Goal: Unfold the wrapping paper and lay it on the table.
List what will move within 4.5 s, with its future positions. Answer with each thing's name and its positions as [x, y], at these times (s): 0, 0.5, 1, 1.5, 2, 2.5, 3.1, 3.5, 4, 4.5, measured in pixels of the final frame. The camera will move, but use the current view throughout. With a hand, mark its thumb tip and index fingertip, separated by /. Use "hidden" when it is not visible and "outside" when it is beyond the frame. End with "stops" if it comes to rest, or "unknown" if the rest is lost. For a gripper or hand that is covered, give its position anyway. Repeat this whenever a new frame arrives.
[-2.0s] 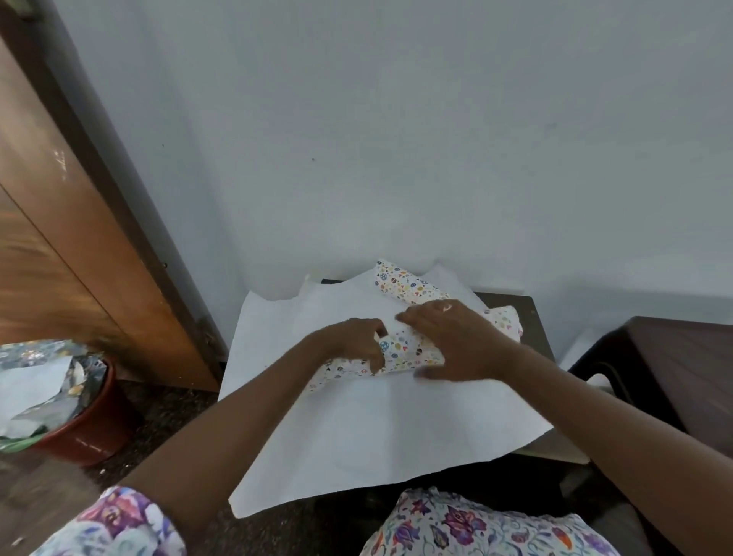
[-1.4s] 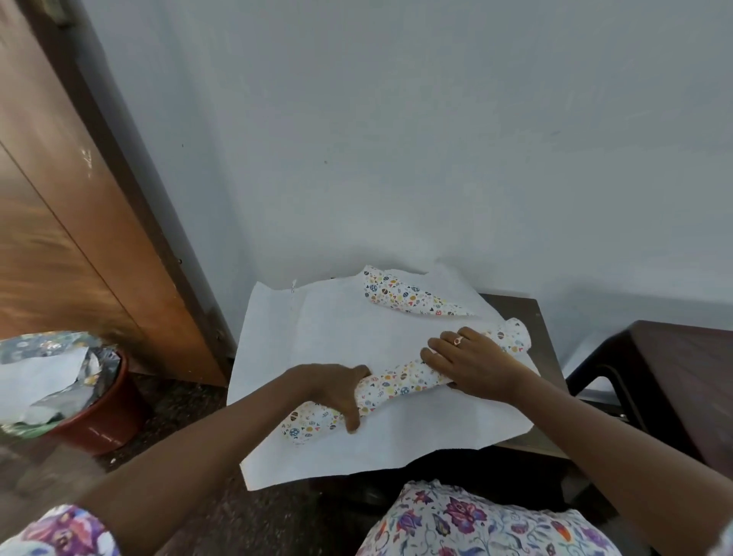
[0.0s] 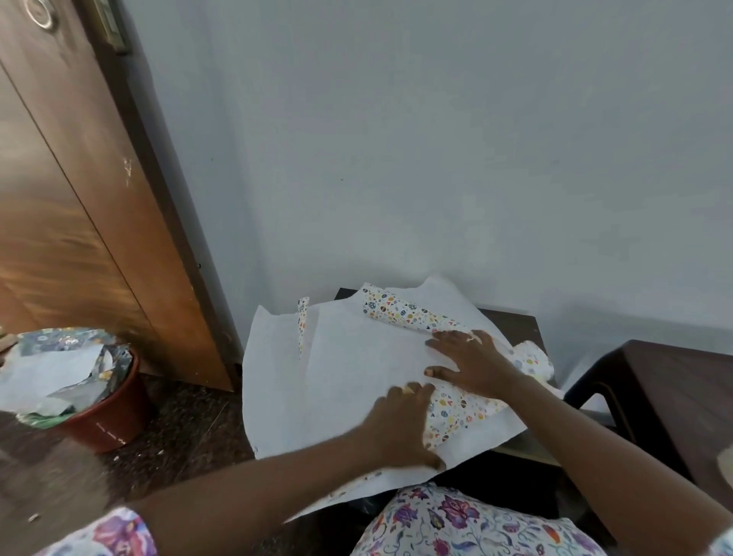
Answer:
roll of patterned wrapping paper: [452, 410] [423, 402] [430, 412] [432, 397] [406, 270] [440, 411] [404, 478] [418, 511] [468, 533] outside
left hand: [436, 456]/[431, 383] [413, 434]/[405, 394] [416, 463]/[417, 393] [406, 413]/[412, 368] [384, 295]/[384, 267] [433, 454]/[431, 382] [438, 395]/[464, 350] [430, 376]/[474, 355] outside/[446, 508] outside/[436, 494]
right hand: [425, 366]/[425, 344] [431, 393]/[420, 346] [461, 428]/[442, 403] [441, 359]/[437, 371] [443, 350]/[434, 337] [469, 423]/[431, 372] [465, 472]/[441, 459] outside/[475, 514] [469, 496]/[464, 477] outside/[428, 505]

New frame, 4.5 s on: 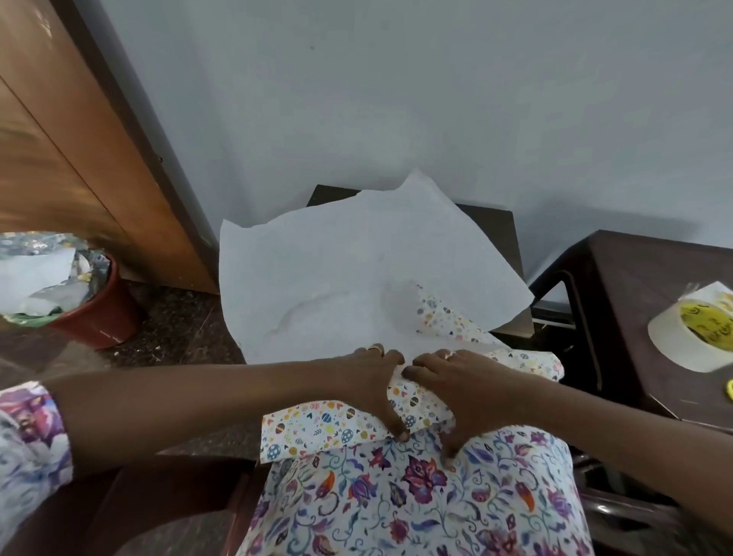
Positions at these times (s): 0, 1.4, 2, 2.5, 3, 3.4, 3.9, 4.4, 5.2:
roll of patterned wrapping paper: [410, 401] [400, 398] [372, 358] [453, 386] [425, 368] [344, 394] [348, 398] [377, 389] [380, 361]
left hand: [407, 435]/[405, 357] [443, 403]/[439, 362] [444, 360]/[489, 306] [439, 425]/[453, 334] [416, 404]/[416, 341] [342, 329]/[335, 276] [324, 282]/[317, 278] [330, 261]/[336, 260] [378, 257]/[378, 243]
right hand: [430, 452]/[397, 363] [510, 314]/[501, 325] [500, 298]/[505, 318] [507, 358]/[505, 340] [523, 343]/[512, 325] [401, 430]/[378, 370] unknown

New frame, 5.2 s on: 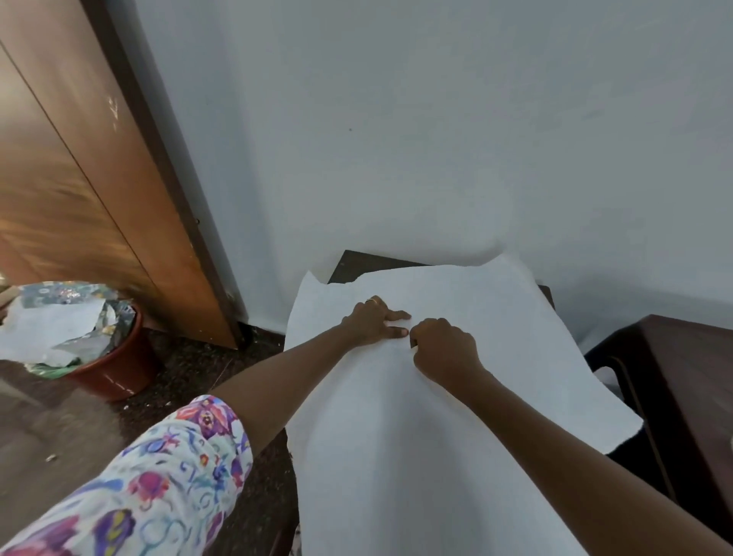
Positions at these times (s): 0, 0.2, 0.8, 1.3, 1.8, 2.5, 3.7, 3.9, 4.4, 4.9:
roll of patterned wrapping paper: [407, 459] [411, 466] [446, 481] [405, 476] [415, 448] [440, 462] [447, 452] [446, 434] [456, 467] [466, 478]
left hand: [407, 334]/[407, 317] [409, 332]/[410, 312] [412, 373]/[433, 354] [307, 402]/[328, 379] [260, 381]/[281, 384] [384, 381]/[371, 324] [407, 455]/[425, 385] [399, 428]/[414, 387] [406, 473]/[408, 426] [416, 495]/[427, 434]
right hand: [430, 343]/[415, 339] [436, 355]/[417, 359] [428, 288]/[400, 278] [547, 398]/[546, 361] [644, 444]/[651, 402] [630, 406]/[681, 403] [496, 492]/[473, 403] [504, 452]/[476, 400] [532, 499]/[506, 434] [529, 501]/[521, 435]

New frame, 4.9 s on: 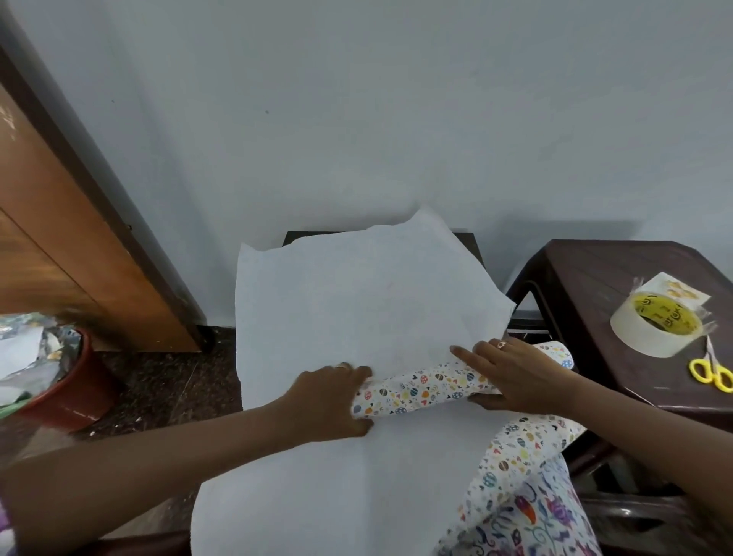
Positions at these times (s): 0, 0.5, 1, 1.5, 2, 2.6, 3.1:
roll of patterned wrapping paper: [415, 391] [419, 392] [415, 415] [411, 438] [407, 473] [429, 448] [680, 169]
left hand: [376, 413]/[379, 366] [368, 397]/[387, 356] [371, 436]/[392, 374] [349, 438]/[366, 401] [384, 456]/[378, 426] [401, 477]/[398, 399] [494, 236]/[506, 212]
right hand: [466, 397]/[453, 348] [477, 404]/[445, 360] [480, 420]/[427, 376] [446, 442]/[412, 394] [449, 478]/[416, 404] [482, 385]/[428, 363] [628, 208]/[598, 196]

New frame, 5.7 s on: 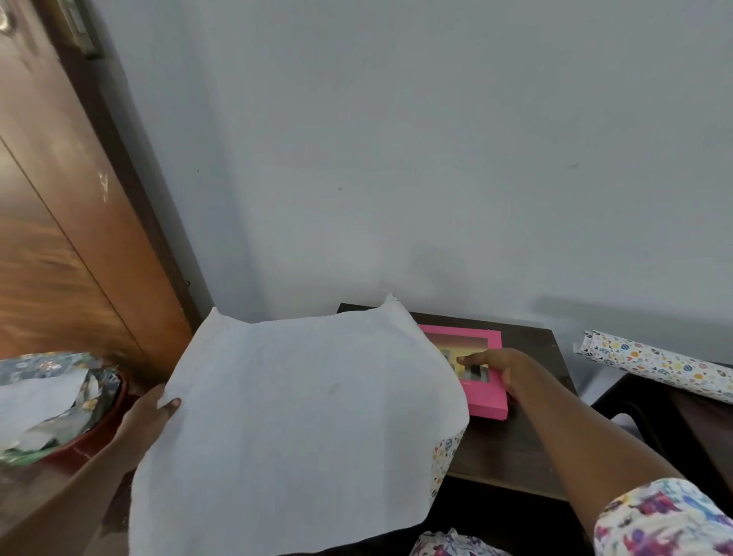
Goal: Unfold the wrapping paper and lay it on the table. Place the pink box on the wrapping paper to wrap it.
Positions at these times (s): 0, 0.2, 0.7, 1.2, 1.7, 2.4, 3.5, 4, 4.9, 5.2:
white-backed cut sheet of wrapping paper: hidden [338, 413] [411, 407] [409, 449] [415, 443] [415, 437] [418, 437] [416, 435] [373, 430] [367, 431]
pink gift box: [464, 367] [495, 343] [522, 243] [413, 381] [414, 380] [415, 379] [421, 379] [423, 379] [430, 388] [423, 391]
right hand: [454, 368]/[474, 365] [482, 338]/[503, 346] [526, 233]/[570, 223] [424, 348]/[435, 370] [435, 353]/[459, 376] [437, 353]/[464, 362] [448, 355]/[474, 362] [447, 356]/[473, 345] [393, 378]/[424, 385] [376, 406]/[414, 399]

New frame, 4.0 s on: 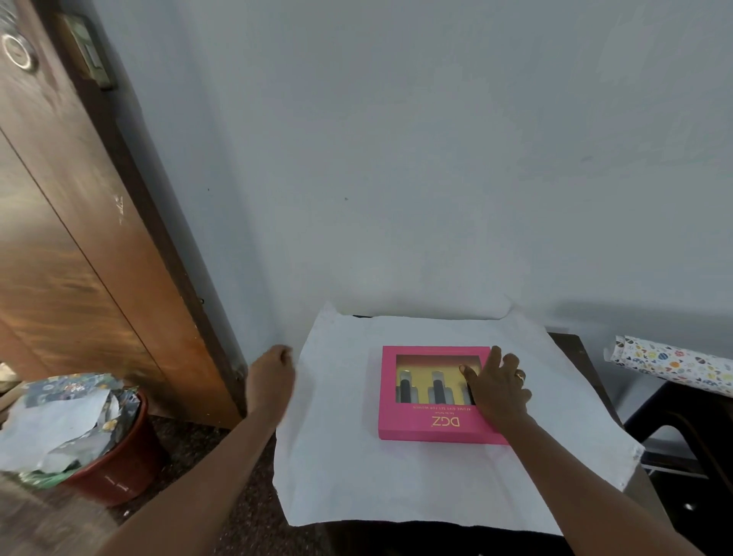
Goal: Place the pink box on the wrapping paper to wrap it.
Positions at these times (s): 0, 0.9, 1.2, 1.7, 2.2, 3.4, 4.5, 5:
white-backed cut sheet of wrapping paper: [435, 453] [389, 447] [382, 449] [377, 449] [399, 481] [456, 472] [437, 474] [434, 468]
left hand: [281, 352]/[287, 350] [354, 408]/[357, 376] [353, 409]/[354, 378] [354, 409]/[353, 378] [372, 427]/[349, 412] [408, 450]/[402, 374] [399, 305]/[410, 294] [380, 298]/[385, 299]
right hand: [465, 367]/[492, 354] [406, 391]/[441, 397] [390, 421]/[431, 413] [398, 416]/[434, 401] [474, 379]/[489, 385] [488, 384]/[510, 372] [534, 335]/[542, 333] [564, 327]/[572, 327]

